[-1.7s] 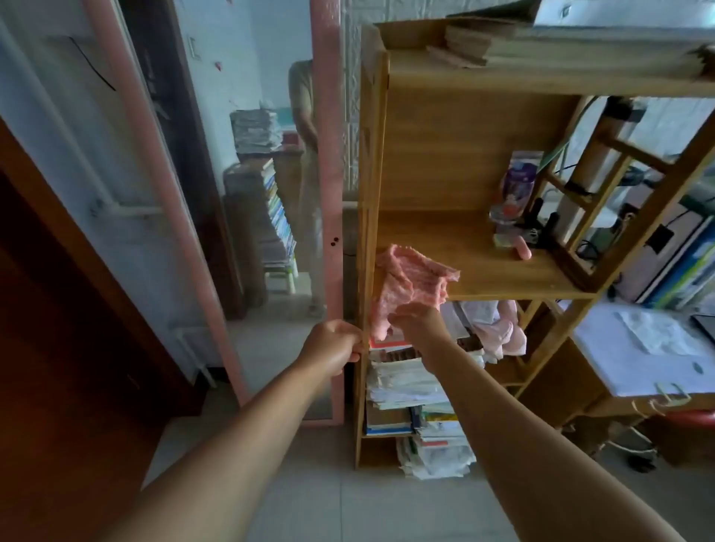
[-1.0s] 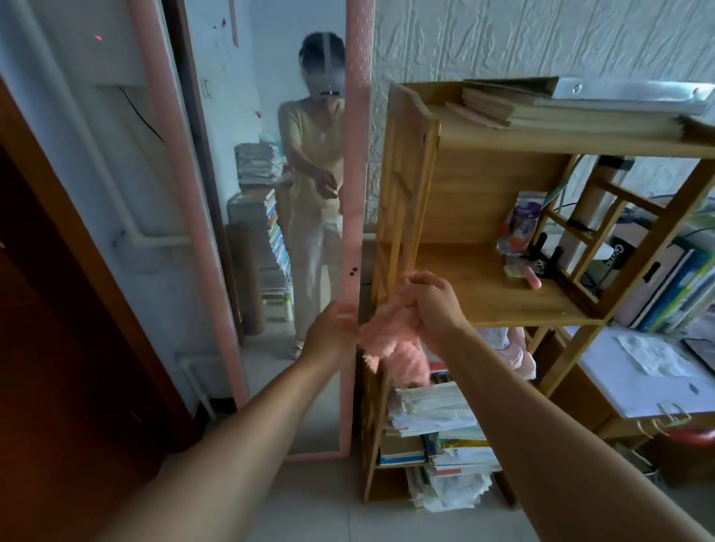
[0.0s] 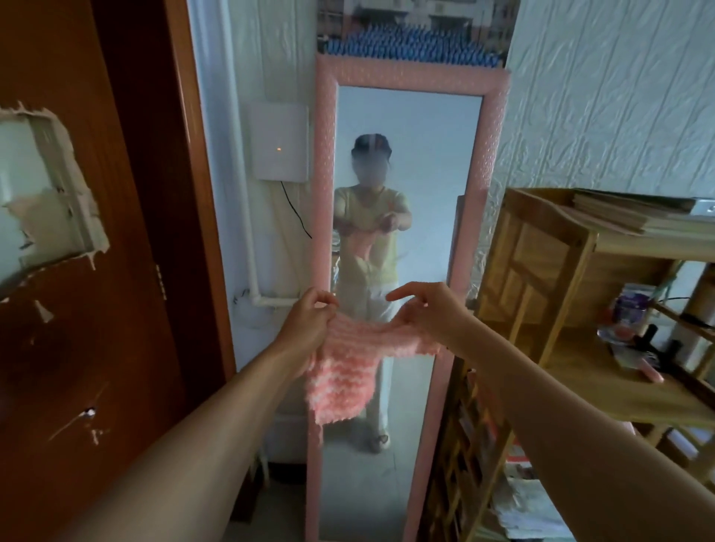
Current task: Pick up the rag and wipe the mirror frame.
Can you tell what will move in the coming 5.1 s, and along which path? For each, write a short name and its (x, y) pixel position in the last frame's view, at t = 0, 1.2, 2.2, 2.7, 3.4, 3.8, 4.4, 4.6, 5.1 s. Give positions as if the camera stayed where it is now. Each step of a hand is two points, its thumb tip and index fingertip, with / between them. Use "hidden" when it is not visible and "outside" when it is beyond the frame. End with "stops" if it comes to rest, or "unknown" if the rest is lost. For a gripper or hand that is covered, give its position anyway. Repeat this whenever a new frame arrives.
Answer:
pink rag: (355, 360) (349, 260) (353, 162) (349, 100) (401, 102) (465, 107) (461, 141) (468, 115) (348, 100)
left hand: (331, 308)/(340, 305) (338, 205)/(351, 230) (354, 132)/(350, 130) (330, 104)/(332, 123) (324, 102)/(322, 127) stops
right hand: (413, 308)/(388, 304) (350, 228)/(347, 234) (364, 150)/(366, 152) (352, 102)/(352, 86) (399, 122)/(399, 88) (458, 120)/(466, 100) (450, 146)/(458, 126) (457, 120)/(468, 104) (344, 118)/(344, 96)

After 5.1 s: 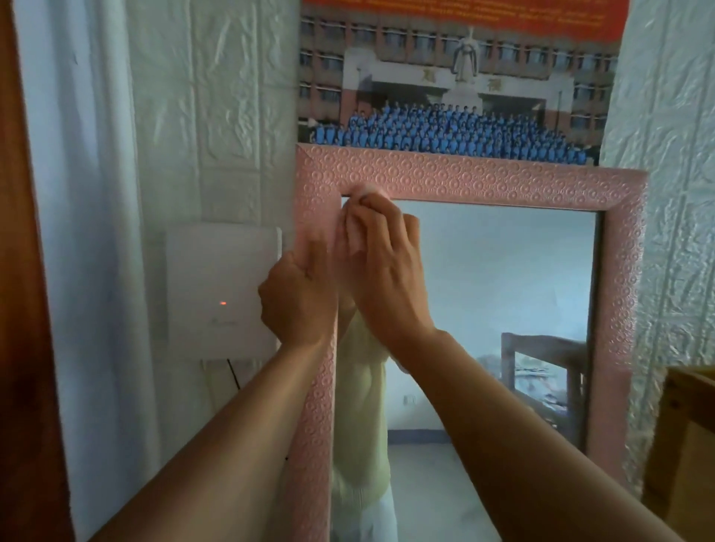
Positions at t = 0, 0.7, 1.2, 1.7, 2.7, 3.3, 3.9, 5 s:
pink rag: (363, 221) (365, 288) (465, 297) (435, 291) (570, 276) (413, 326) (362, 431) (483, 395)
left hand: (312, 227)/(309, 260) (306, 324)/(313, 347) (307, 318)/(314, 362) (302, 317)/(308, 352) (301, 313)/(310, 364) (300, 321)/(312, 370) (294, 393)/(316, 406) (293, 402)/(313, 436)
right hand: (359, 256)/(353, 213) (344, 318)/(358, 280) (440, 331)/(457, 293) (421, 335)/(422, 286) (551, 297)/(573, 265) (413, 367)/(401, 319) (359, 467)/(340, 432) (465, 440)/(478, 394)

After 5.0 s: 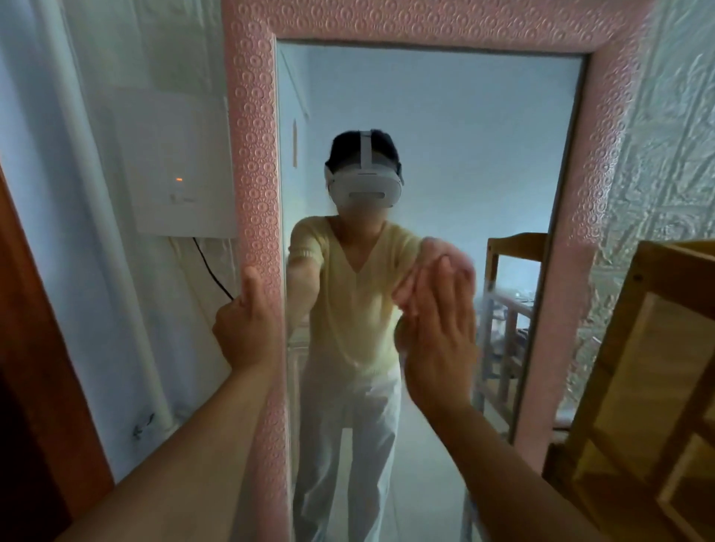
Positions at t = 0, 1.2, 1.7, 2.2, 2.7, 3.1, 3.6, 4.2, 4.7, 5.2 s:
pink rag: (438, 272) (504, 343) (421, 339) (344, 333) (314, 369) (318, 329) (440, 365) (449, 384) (379, 378) (503, 332)
left hand: (244, 267)/(271, 306) (244, 264)/(269, 313) (246, 269)/(261, 324) (250, 306)/(266, 352) (259, 343)/(276, 385) (256, 352)/(279, 372) (248, 354)/(270, 394) (249, 352)/(274, 394) (251, 354)/(267, 399) (250, 354)/(268, 401)
right hand: (419, 315)/(429, 267) (465, 373)/(493, 333) (415, 373)/(403, 334) (357, 356)/(322, 325) (308, 387)/(293, 361) (294, 363)/(294, 326) (414, 384)/(438, 353) (428, 401)/(442, 367) (380, 418)/(360, 372) (464, 342)/(504, 315)

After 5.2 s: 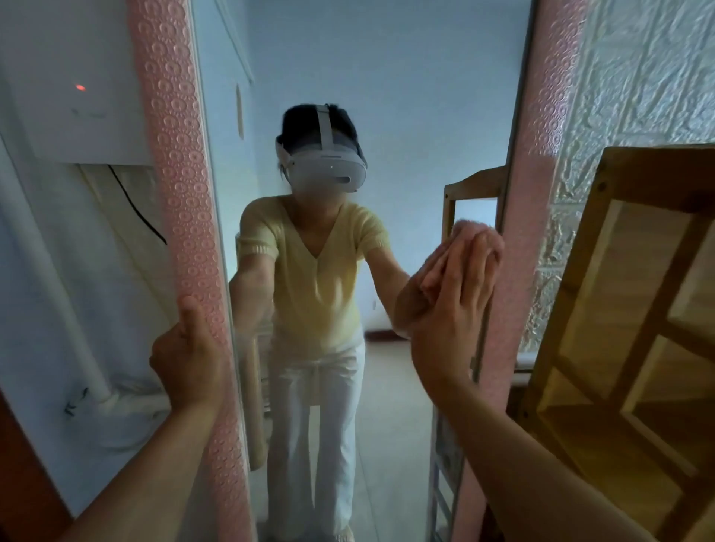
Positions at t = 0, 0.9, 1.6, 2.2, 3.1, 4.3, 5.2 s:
pink rag: (467, 257) (295, 340) (270, 401) (401, 344) (452, 329) (295, 402) (341, 428)
left hand: (184, 296)/(210, 349) (187, 303)/(198, 355) (195, 380)/(224, 415) (189, 384)/(210, 427) (187, 382)/(217, 413) (194, 389)/(207, 437) (197, 436)/(226, 469)
right hand: (426, 271)/(468, 241) (289, 370)/(271, 337) (265, 427)/(248, 398) (365, 357)/(399, 326) (417, 346)/(461, 312) (292, 432)/(268, 401) (330, 449)/(328, 421)

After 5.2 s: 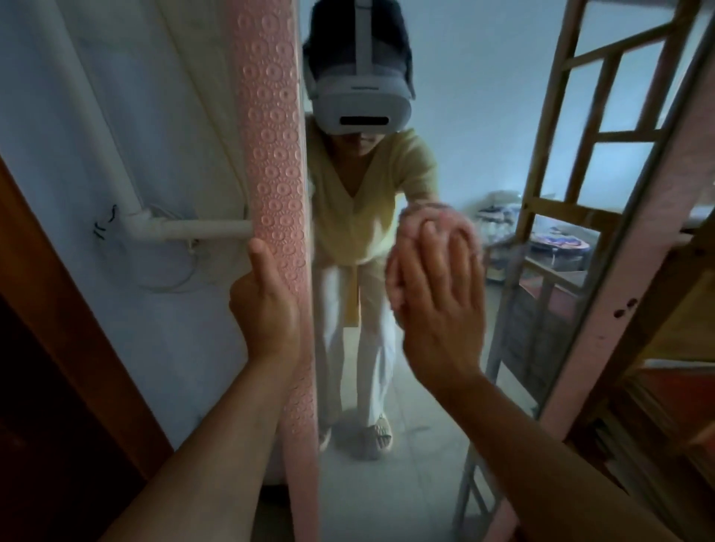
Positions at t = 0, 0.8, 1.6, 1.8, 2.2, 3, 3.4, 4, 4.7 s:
pink rag: (433, 248) (408, 208) (537, 226) (609, 168) (566, 272) (342, 304) (502, 317) (344, 382) (485, 353)
left hand: (247, 237)/(284, 288) (246, 238)/(291, 284) (251, 239)/(287, 285) (253, 238)/(272, 258) (252, 244)/(274, 264) (258, 306)/(275, 303) (258, 308)/(284, 304) (280, 377)/(296, 375) (276, 370)/(293, 382)
right hand: (414, 279)/(420, 234) (369, 255)/(381, 194) (479, 253)/(532, 201) (566, 197)/(626, 142) (531, 283)/(589, 251) (318, 340)/(322, 289) (457, 326)/(511, 296) (329, 410)/(319, 377) (449, 363)/(487, 337)

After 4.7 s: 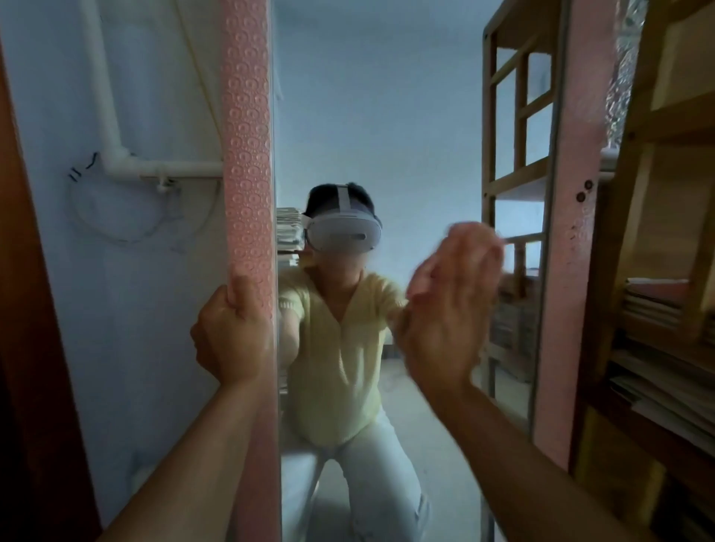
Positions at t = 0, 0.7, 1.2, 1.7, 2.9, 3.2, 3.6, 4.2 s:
pink rag: (460, 259) (467, 224) (480, 294) (493, 359) (356, 353) (334, 393) (314, 389) (310, 419)
left hand: (231, 273)/(251, 307) (232, 278)/(243, 300) (229, 271)/(242, 313) (226, 273)/(249, 311) (234, 336)/(256, 372) (233, 333)/(253, 377) (235, 353)/(253, 400) (237, 372)/(258, 423)
right hand: (425, 282)/(459, 239) (435, 249)/(467, 201) unknown

